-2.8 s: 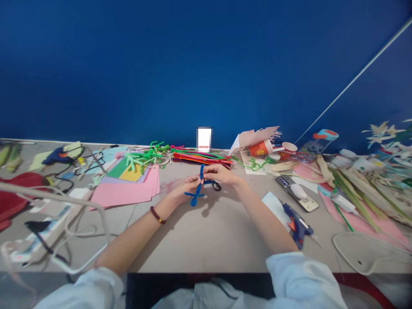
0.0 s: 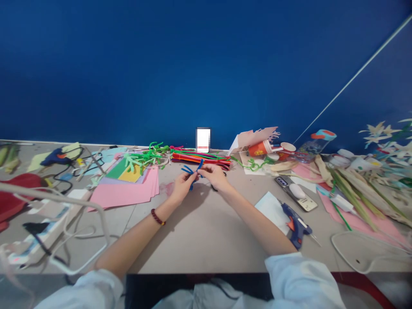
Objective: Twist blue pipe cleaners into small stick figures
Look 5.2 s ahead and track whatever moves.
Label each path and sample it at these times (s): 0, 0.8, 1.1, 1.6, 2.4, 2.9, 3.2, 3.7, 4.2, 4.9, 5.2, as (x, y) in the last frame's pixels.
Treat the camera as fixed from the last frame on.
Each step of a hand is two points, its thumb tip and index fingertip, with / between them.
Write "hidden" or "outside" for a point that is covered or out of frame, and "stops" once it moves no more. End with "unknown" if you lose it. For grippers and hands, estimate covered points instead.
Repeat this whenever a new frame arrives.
blue pipe cleaner stick figure: (194, 175) (196, 179) (194, 181) (196, 176) (197, 186) (198, 176) (198, 172) (196, 174) (194, 180) (195, 174) (196, 174)
left hand: (197, 174)/(196, 176) (197, 174)/(198, 178) (196, 175)/(197, 179) (196, 174)/(193, 172) (200, 181)/(201, 184) (188, 170)/(196, 170) (190, 172)/(190, 164) (195, 176)/(197, 177) (197, 174)/(196, 184) (184, 166)/(193, 171) (194, 174)/(193, 169)
right hand: (198, 171)/(199, 172) (200, 171)/(200, 173) (200, 171)/(199, 172) (200, 171)/(200, 172) (200, 177)/(201, 179) (203, 168)/(205, 169) (203, 165)/(205, 166) (198, 170)/(200, 172) (198, 171)/(201, 175) (200, 167)/(201, 170) (200, 167)/(203, 172)

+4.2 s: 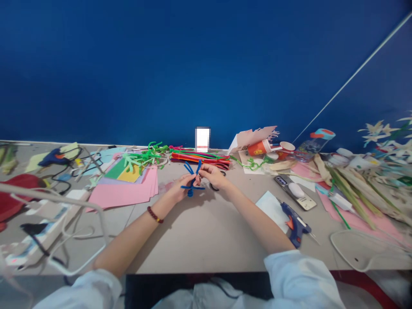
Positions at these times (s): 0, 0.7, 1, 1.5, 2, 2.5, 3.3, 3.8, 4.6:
left hand: (196, 174)/(195, 184) (183, 165)/(192, 170) (193, 174)/(192, 169) (194, 174)/(196, 173) (199, 177)/(199, 178) (196, 179)/(197, 181) (196, 176)/(196, 172) stops

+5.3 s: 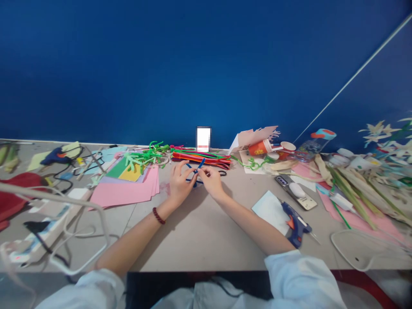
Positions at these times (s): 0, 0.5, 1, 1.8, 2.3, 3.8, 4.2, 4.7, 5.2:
blue pipe cleaner stick figure: (196, 172) (199, 175) (200, 182) (201, 175) (198, 177) (199, 187) (195, 188) (191, 192) (198, 184)
left hand: (196, 174)/(196, 170) (196, 172)/(197, 173) (199, 178)/(200, 179) (200, 174)/(197, 170) (200, 174)/(200, 174) (202, 182)/(203, 185) (196, 184)/(197, 190) (194, 187)/(189, 193) (199, 180)/(201, 182)
right hand: (200, 169)/(199, 174) (199, 169)/(199, 172) (199, 173)/(201, 175) (200, 168)/(201, 171) (198, 170)/(198, 173) (201, 176)/(202, 179) (198, 179)/(198, 180) (196, 182)/(197, 184) (200, 173)/(197, 177)

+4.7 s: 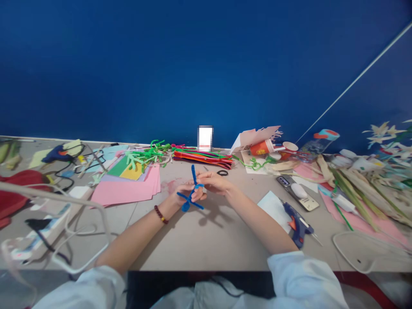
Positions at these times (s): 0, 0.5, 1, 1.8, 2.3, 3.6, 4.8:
blue pipe cleaner stick figure: (192, 191) (199, 184) (202, 185) (201, 185) (201, 185) (200, 184) (204, 186)
left hand: (196, 186)/(191, 193) (201, 179)/(202, 181) (204, 181)/(205, 184) (204, 181)/(205, 183) (203, 181)/(204, 183) (202, 181)/(203, 182) (208, 181)/(206, 184)
right hand: (197, 182)/(199, 184) (202, 173)/(199, 177) (205, 175)/(203, 177) (205, 176)/(202, 177) (204, 175)/(203, 178) (203, 174)/(200, 176) (207, 171)/(206, 174)

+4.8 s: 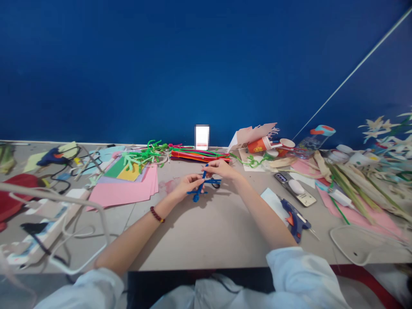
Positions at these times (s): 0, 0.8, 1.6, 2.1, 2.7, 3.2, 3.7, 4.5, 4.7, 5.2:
blue pipe cleaner stick figure: (202, 185) (199, 174) (198, 173) (196, 168) (196, 169) (195, 172) (199, 170) (196, 171) stops
left hand: (205, 180)/(203, 183) (197, 172)/(201, 172) (197, 173)/(196, 171) (195, 173)/(196, 169) (195, 172)/(197, 167) (196, 174)/(198, 172) (197, 175)/(197, 166) (193, 172)/(196, 171) stops
right hand: (204, 170)/(203, 172) (206, 163)/(207, 164) (211, 156)/(209, 160) (208, 165)/(206, 162) (204, 167)/(201, 166) (203, 168)/(201, 168) (206, 165)/(205, 164) (198, 171)/(195, 169) (199, 171)/(195, 171) (198, 172)/(195, 166)

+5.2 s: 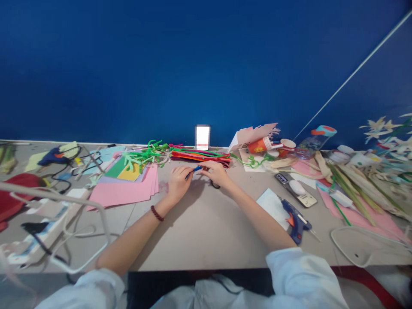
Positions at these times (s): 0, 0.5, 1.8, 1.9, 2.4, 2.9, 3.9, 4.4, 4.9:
left hand: (192, 172)/(195, 171) (195, 174)/(197, 174) (186, 174)/(189, 163) (190, 177)/(192, 163) (195, 174)/(196, 171) (197, 177)/(201, 176) (194, 174)/(196, 171) (194, 172)/(183, 158) (193, 168)/(195, 169)
right hand: (198, 172)/(195, 167) (198, 174)/(195, 171) (209, 161)/(207, 159) (209, 161)/(207, 159) (201, 170)/(199, 166) (203, 173)/(200, 176) (207, 170)/(202, 159) (205, 163)/(204, 164) (205, 166)/(201, 163)

